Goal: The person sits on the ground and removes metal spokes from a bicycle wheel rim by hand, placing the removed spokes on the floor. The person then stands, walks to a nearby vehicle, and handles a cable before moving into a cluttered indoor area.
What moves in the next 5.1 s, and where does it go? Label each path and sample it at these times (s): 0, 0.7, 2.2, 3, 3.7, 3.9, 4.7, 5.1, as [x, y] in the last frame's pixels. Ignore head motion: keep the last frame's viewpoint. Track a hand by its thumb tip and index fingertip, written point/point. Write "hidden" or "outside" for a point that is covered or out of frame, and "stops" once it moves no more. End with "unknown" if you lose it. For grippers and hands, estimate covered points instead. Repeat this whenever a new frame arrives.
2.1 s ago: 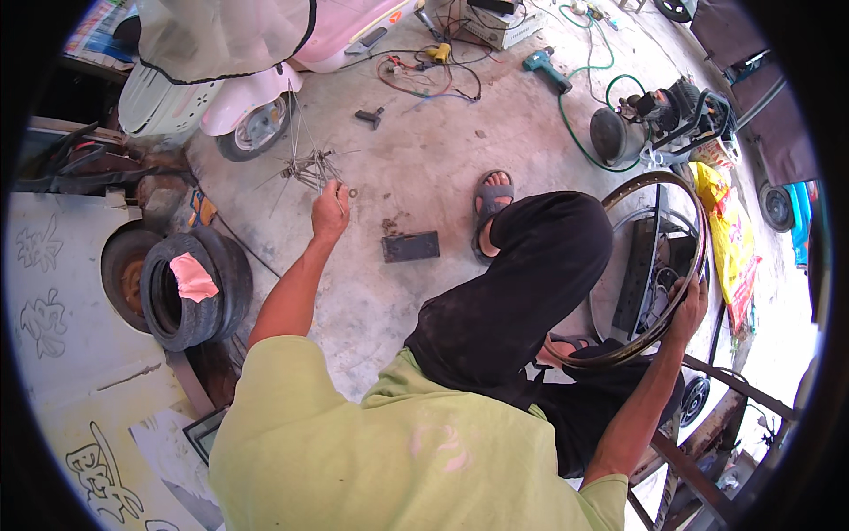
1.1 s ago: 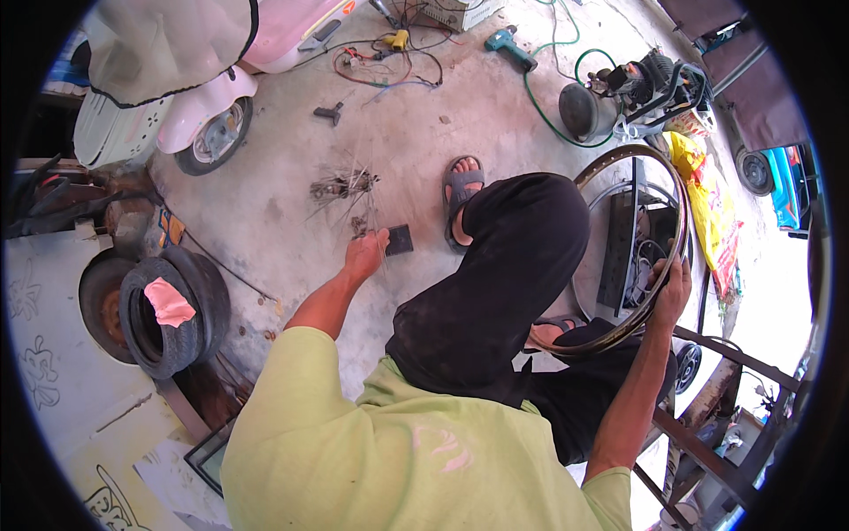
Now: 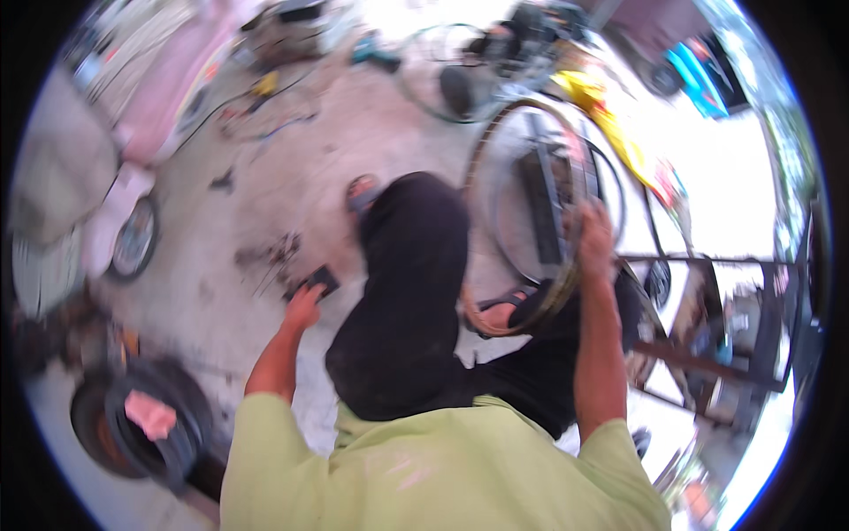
rusty metal bicycle wheel rim: [527, 216] [520, 225] [522, 224] [507, 218] stops
right hand: [584, 202]/[571, 206] [586, 208]/[573, 214] [599, 233]/[596, 231] [549, 248]/[544, 244] [541, 255]/[538, 248] [538, 254]/[535, 248] [533, 257]/[532, 249] [532, 259]/[531, 250]

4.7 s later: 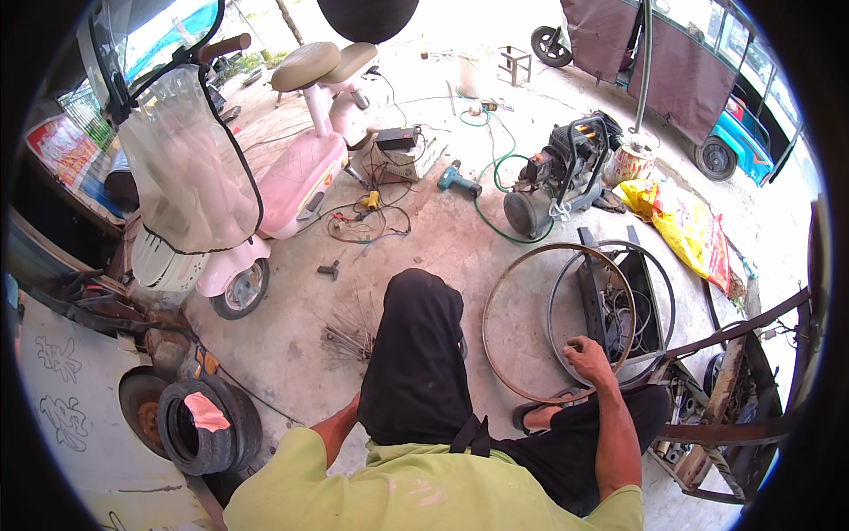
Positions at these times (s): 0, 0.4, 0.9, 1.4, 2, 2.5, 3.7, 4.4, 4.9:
left hand: [383, 384]/[384, 384] [382, 383]/[384, 384] [382, 383]/[383, 384] [382, 381]/[383, 382] [382, 369]/[382, 371] [381, 363]/[381, 365] [546, 306]/[548, 302] [481, 324]/[481, 333] [361, 294]/[362, 301]

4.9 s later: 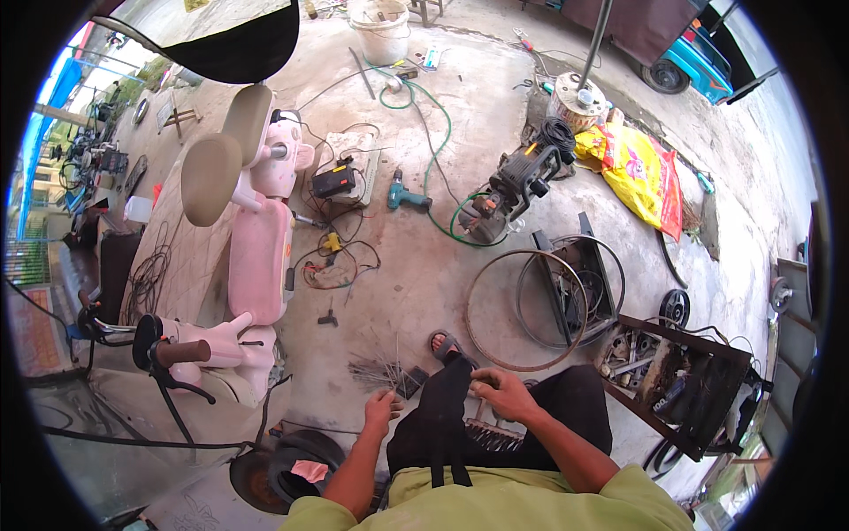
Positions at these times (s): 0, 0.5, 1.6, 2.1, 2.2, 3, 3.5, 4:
maroon rear vehicle curtain with clear window: [637, 21] [637, 21] [637, 21] [637, 21] [637, 21] [637, 21] [637, 21] [666, 22]
left hand: [392, 392]/[393, 392] [411, 276]/[414, 275] [308, 187]/[318, 191] [350, 82]/[349, 88] [358, 70]/[356, 75] [428, 27]/[427, 33] outside outside
right hand: [477, 386]/[475, 377] [458, 311]/[454, 305] [543, 205]/[541, 212] [503, 64]/[503, 73] [513, 53]/[514, 62] outside outside outside

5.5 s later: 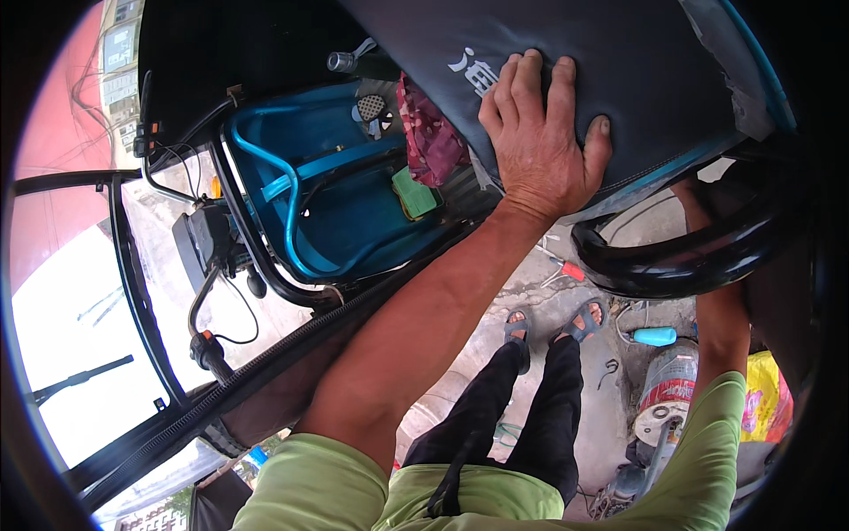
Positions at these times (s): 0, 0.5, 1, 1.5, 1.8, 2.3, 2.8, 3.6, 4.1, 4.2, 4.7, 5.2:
maroon front vehicle curtain with clear window: [285, 372] [287, 383] [311, 285] [305, 282] [305, 282] [305, 282] [305, 282] hidden hidden hidden hidden hidden
red-handled electric tool with black cable: hidden [635, 298] [558, 418] [469, 481] [472, 477] [455, 463] [338, 475] [305, 467] [318, 449] [325, 442] [324, 460] [331, 482]
left hand: [600, 125]/[562, 62] [603, 126]/[567, 64] [597, 188]/[576, 140] [554, 425]/[558, 421] [499, 420]/[510, 412] [419, 489]/[425, 477] [381, 456]/[388, 446] [353, 438]/[351, 431] [377, 450]/[382, 447] [377, 451]/[383, 447] [328, 467]/[328, 463] [331, 486]/[330, 483]
right hand: [666, 209]/[674, 204] [626, 296]/[628, 294] [557, 412]/[552, 413] [435, 521]/[424, 515] [433, 519]/[435, 510] [475, 422]/[469, 420] [326, 476]/[337, 470] [263, 504]/[269, 500] [273, 454]/[280, 455] [284, 441]/[290, 440] [320, 455]/[324, 455] [331, 481]/[332, 480]

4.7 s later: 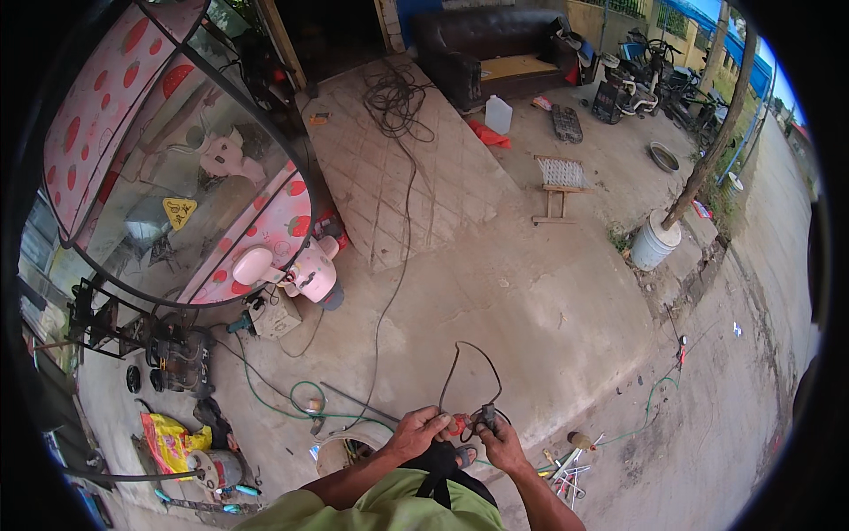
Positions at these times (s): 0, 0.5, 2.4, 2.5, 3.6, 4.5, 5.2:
red-handled electric tool with black cable: [467, 418] [457, 322] [345, 105] [342, 107] [293, 71] [296, 38] [298, 35]
left hand: [442, 416]/[448, 425] [447, 301]/[453, 312] [350, 90]/[351, 93] [346, 91]/[347, 94] [296, 58]/[296, 59] [300, 28]/[299, 28] [301, 27]/[301, 27]
right hand: [481, 426]/[476, 421] [449, 332]/[451, 326] [431, 80]/[431, 86] [432, 80]/[431, 86] [334, 12]/[334, 15] outside outside

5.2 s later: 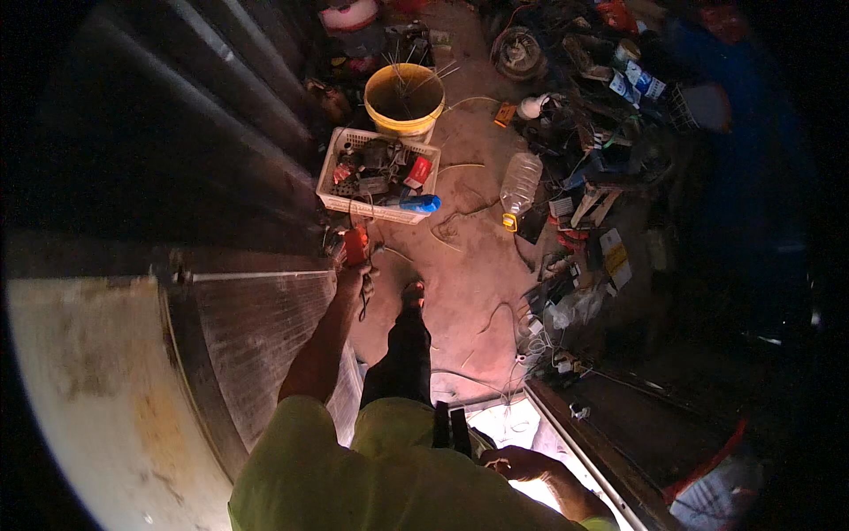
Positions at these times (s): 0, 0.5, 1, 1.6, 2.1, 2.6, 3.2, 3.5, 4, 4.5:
red-handled electric tool with black cable: [356, 247] [352, 198] [362, 199] stops
left hand: [369, 264]/[370, 265] [356, 190]/[361, 197] [335, 201]/[338, 203] [357, 239]/[365, 245] [460, 340]/[470, 333] [509, 383]/[513, 367] [485, 380]/[487, 374] [480, 381]/[489, 378] [474, 386]/[483, 377] [468, 387]/[478, 376]
right hand: [488, 477]/[478, 471] [497, 447]/[482, 444] [509, 427]/[495, 425] [495, 397]/[482, 392] [522, 376]/[508, 366] [522, 408]/[502, 381] [519, 390]/[508, 390] [511, 392]/[497, 374] [508, 393]/[495, 379] [502, 393]/[494, 376]

